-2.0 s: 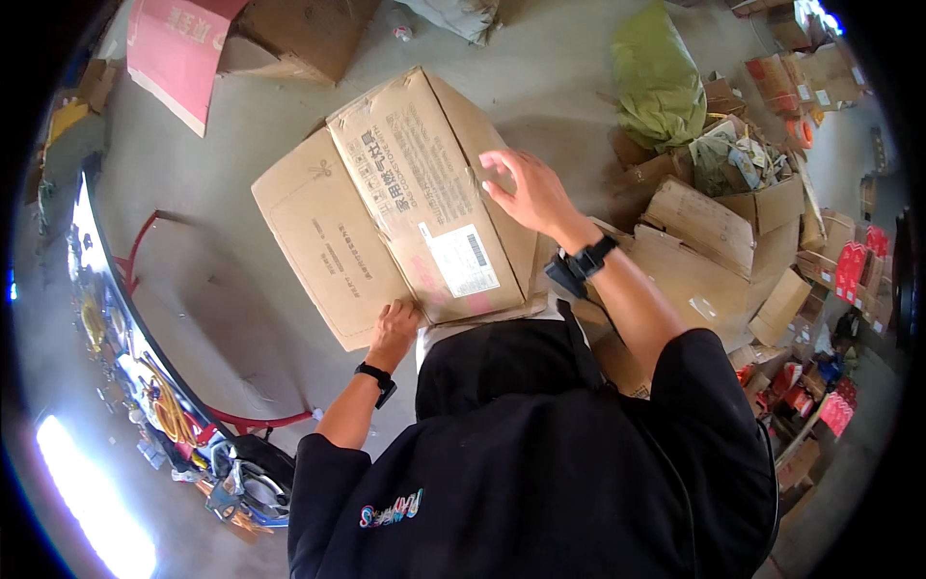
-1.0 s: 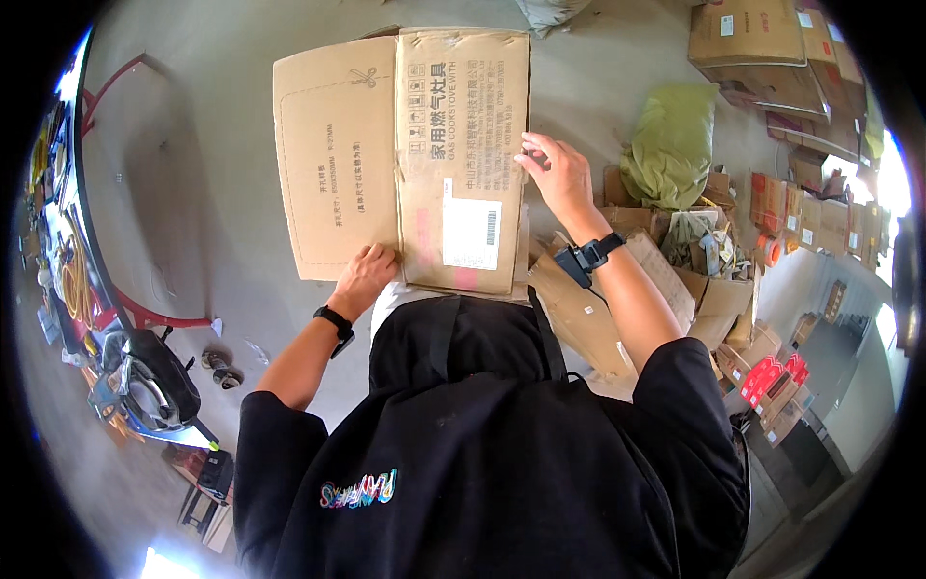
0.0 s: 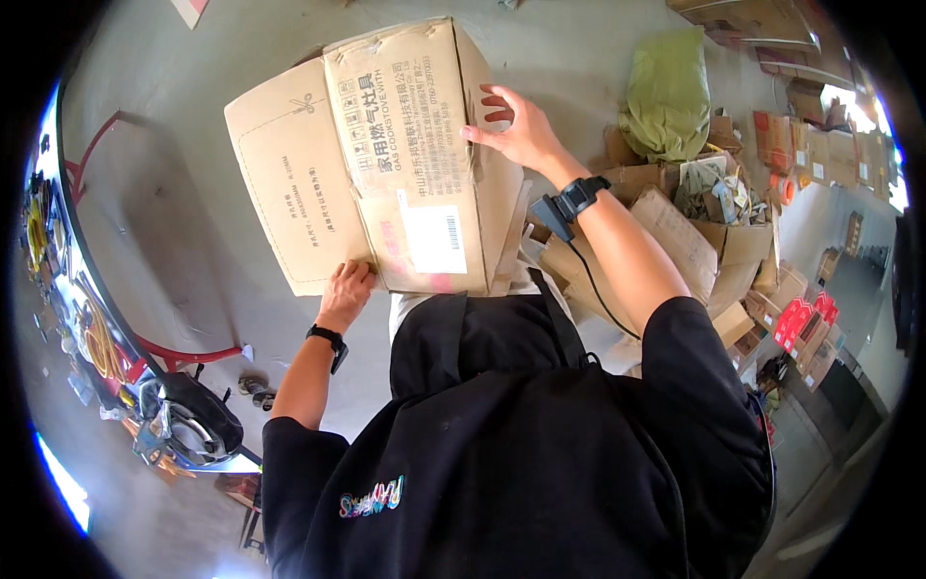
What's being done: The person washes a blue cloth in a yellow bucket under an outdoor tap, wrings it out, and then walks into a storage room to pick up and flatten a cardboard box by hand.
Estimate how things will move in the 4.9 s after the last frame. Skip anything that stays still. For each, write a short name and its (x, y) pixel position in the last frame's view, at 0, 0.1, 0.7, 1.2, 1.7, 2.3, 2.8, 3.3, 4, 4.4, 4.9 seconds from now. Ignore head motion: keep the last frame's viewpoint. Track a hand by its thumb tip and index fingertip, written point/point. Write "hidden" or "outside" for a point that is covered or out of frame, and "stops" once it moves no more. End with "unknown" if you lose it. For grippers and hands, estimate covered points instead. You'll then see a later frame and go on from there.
large brown cardboard box: (388, 162) (389, 163) (385, 170) (365, 173) (360, 174) (350, 172) (349, 183) (353, 186) (354, 185) (362, 185) (361, 178)
left hand: (368, 284)/(371, 280) (366, 285)/(369, 280) (369, 285)/(371, 280) (442, 200)/(433, 180) (445, 198)/(423, 156) (433, 193)/(405, 133) (444, 181)/(413, 121) (438, 175)/(421, 121) (440, 171)/(425, 119) (448, 164)/(431, 120) (461, 158)/(436, 116)
right hand: (466, 133)/(487, 90) (463, 136)/(480, 87) (466, 145)/(470, 119) (437, 147)/(443, 126) (432, 140)/(434, 123) (417, 141)/(424, 115) (440, 138)/(447, 107) (439, 133)/(444, 118) (439, 123)/(447, 113) (445, 116)/(453, 106) (452, 131)/(446, 110)

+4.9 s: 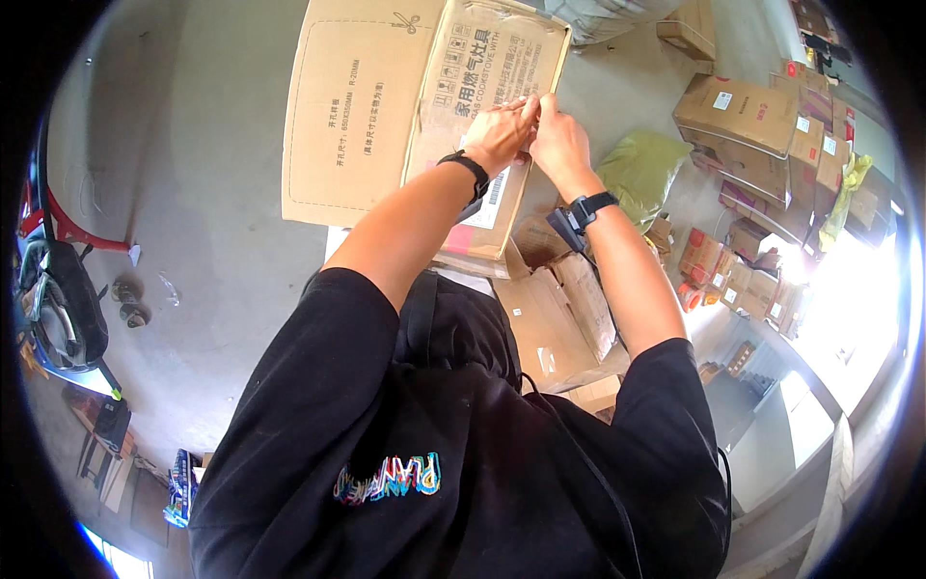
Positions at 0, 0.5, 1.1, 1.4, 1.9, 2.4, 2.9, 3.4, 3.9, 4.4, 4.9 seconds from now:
large brown cardboard box: (422, 116) (426, 110) (420, 110) (418, 108) (421, 110) (415, 116) (436, 115) (441, 110) (440, 111) (454, 124) (445, 127)
short strip of packing tape: hidden hidden (524, 142) (497, 138) (513, 182) (565, 184) hidden hidden hidden hidden hidden
left hand: (524, 154)/(529, 110) (504, 150)/(524, 88) (479, 148)/(503, 78) (476, 147)/(501, 78) (471, 143)/(498, 77) (452, 143)/(478, 77) (443, 147)/(472, 77) (442, 150)/(465, 78) (491, 185)/(466, 179) (472, 177)/(463, 182) (474, 183)/(462, 183)
right hand: (536, 129)/(542, 112) (528, 125)/(539, 116) (521, 131)/(529, 129) (510, 150)/(516, 146) (529, 181)/(527, 181) (558, 190)/(564, 184) (594, 232)/(596, 221) (491, 140)/(503, 148) (490, 149)/(491, 147) (473, 158)/(488, 153) (488, 157)/(491, 151)

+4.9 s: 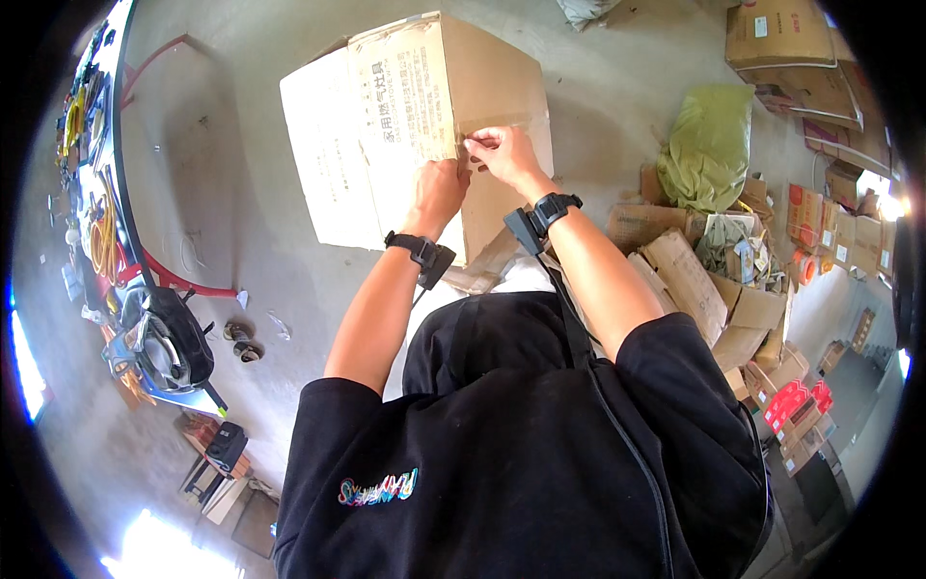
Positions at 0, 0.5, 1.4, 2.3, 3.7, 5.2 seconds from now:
large brown cardboard box: (417, 133) (411, 136) (401, 134) (346, 180) (290, 173) (446, 77)
long strip of packing tape: (495, 124) (497, 126) (475, 140) (544, 187) (601, 250) hidden
left hand: (465, 175)/(456, 178) (464, 175)/(459, 176) (414, 163)/(396, 181) (181, 229)/(172, 258) (150, 168)/(141, 215) unknown
right hand: (463, 145)/(473, 140) (452, 145)/(468, 142) (503, 139)/(501, 144) (631, 207)/(631, 207) (636, 267)/(635, 268) (681, 131)/(649, 128)

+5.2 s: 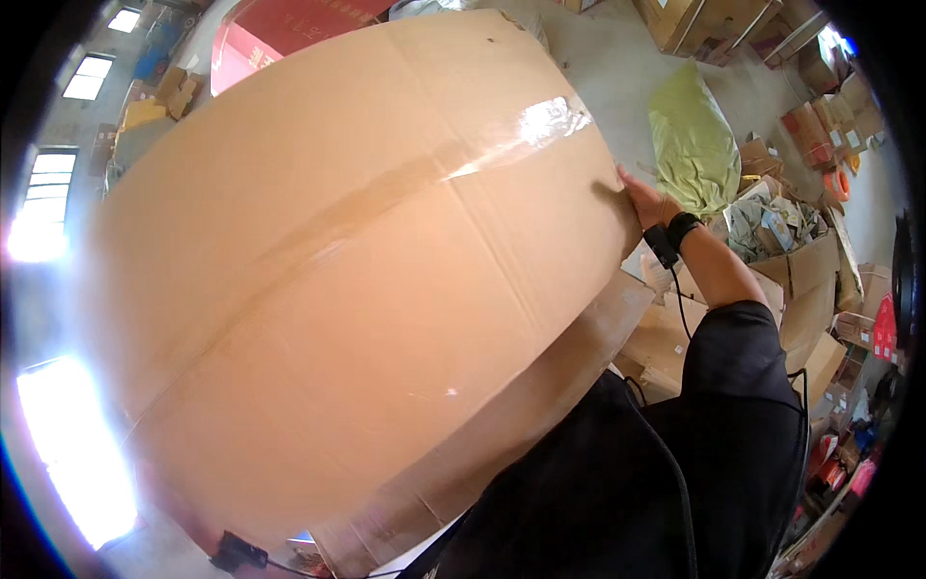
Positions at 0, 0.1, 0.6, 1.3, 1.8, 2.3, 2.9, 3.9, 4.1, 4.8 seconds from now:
large brown cardboard box: (369, 268) (375, 267) (470, 224) (493, 107) (481, 107) (483, 97) (485, 103) (478, 111) (479, 112) (486, 111)
left hand: (146, 442)/(163, 442) (155, 432)/(171, 435) (277, 315)/(284, 327) (485, 299)/(476, 280) (400, 294)/(389, 286) (448, 199)/(438, 166) (439, 158)/(432, 123) (434, 165)/(438, 113) (437, 164)/(440, 113) (458, 166)/(440, 171)
right hand: (608, 173)/(587, 187) (593, 187)/(577, 188) (639, 93)/(639, 74) (529, 215)/(532, 170) (520, 198)/(534, 156) (494, 180)/(542, 141) (474, 179)/(508, 118) stops

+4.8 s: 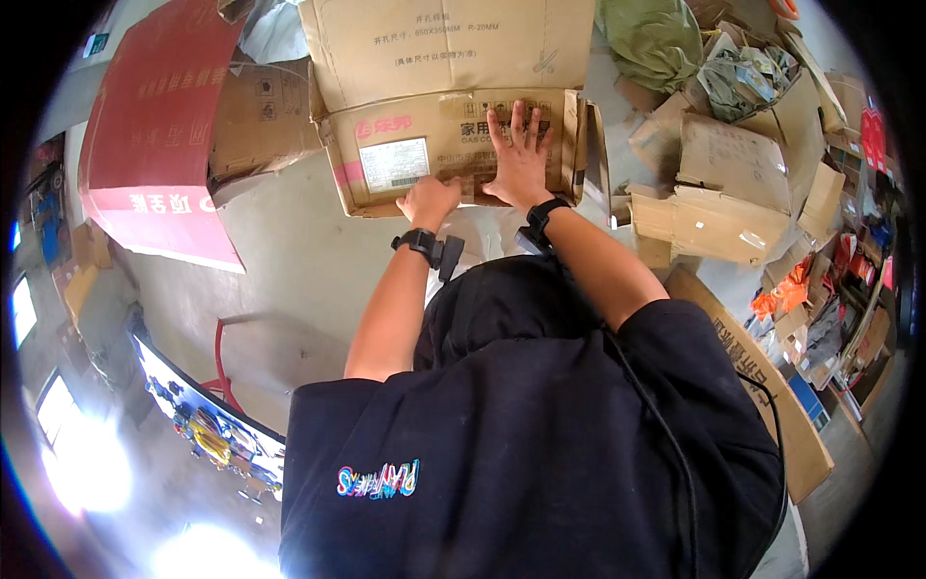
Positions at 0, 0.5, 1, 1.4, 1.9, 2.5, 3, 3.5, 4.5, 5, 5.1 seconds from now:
large brown cardboard box: (456, 104) (460, 89) (472, 99) (467, 72) (479, 94) (554, 15) (557, 17) (603, 51) (659, 137) (674, 117) (675, 112)
long strip of packing tape: (466, 188) (471, 187) (481, 194) (456, 166) (434, 192) (396, 196) (582, 184) stops
left hand: (458, 182)/(437, 191) (468, 194)/(461, 193) (465, 200)/(467, 195) (453, 221)/(461, 215) (401, 251)/(406, 249) (309, 230)/(304, 228) (550, 121)/(550, 55) (528, 161)/(535, 111) (564, 154)/(572, 94) (606, 121)/(612, 65) (613, 124)/(617, 67)
right hand: (490, 186)/(493, 110) (484, 165)/(505, 93) (504, 205)/(501, 186) (499, 123)/(507, 114) outside (657, 63)/(655, 49) (624, 184)/(625, 185) (647, 235)/(647, 239) (626, 198)/(626, 201) (675, 176)/(658, 171) (680, 164)/(659, 159)

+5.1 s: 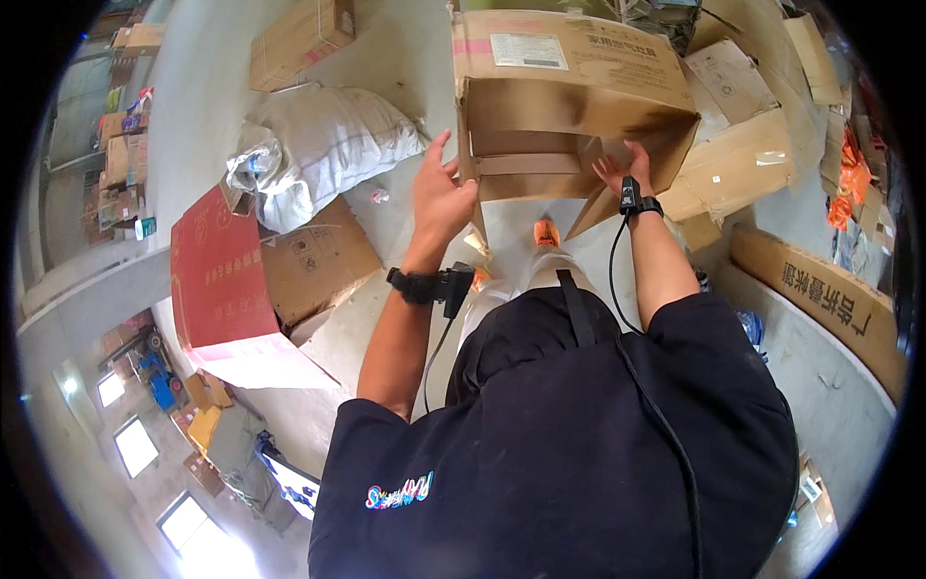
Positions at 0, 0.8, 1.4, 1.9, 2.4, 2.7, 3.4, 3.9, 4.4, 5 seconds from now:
large brown cardboard box: (564, 109) (554, 120) (558, 137) (582, 140) (485, 149) (435, 173) (442, 196) (459, 197) (445, 194) (535, 220)
left hand: (468, 184)/(448, 135) (452, 227)/(435, 187) (443, 224)/(426, 192) (439, 207)/(432, 170) (350, 227)/(377, 216) (372, 284)/(346, 247) (367, 312)/(354, 293) (358, 343)/(349, 330) (358, 352)/(348, 340) (418, 318)/(408, 310)
right hand: (627, 143)/(617, 150) (598, 155)/(579, 155) (622, 187)/(591, 182) (629, 198)/(628, 196) (462, 181)/(487, 163) (360, 221)/(378, 192) (458, 240)/(474, 229) (526, 214)/(540, 211) (555, 207)/(559, 202) (632, 235)/(648, 214)

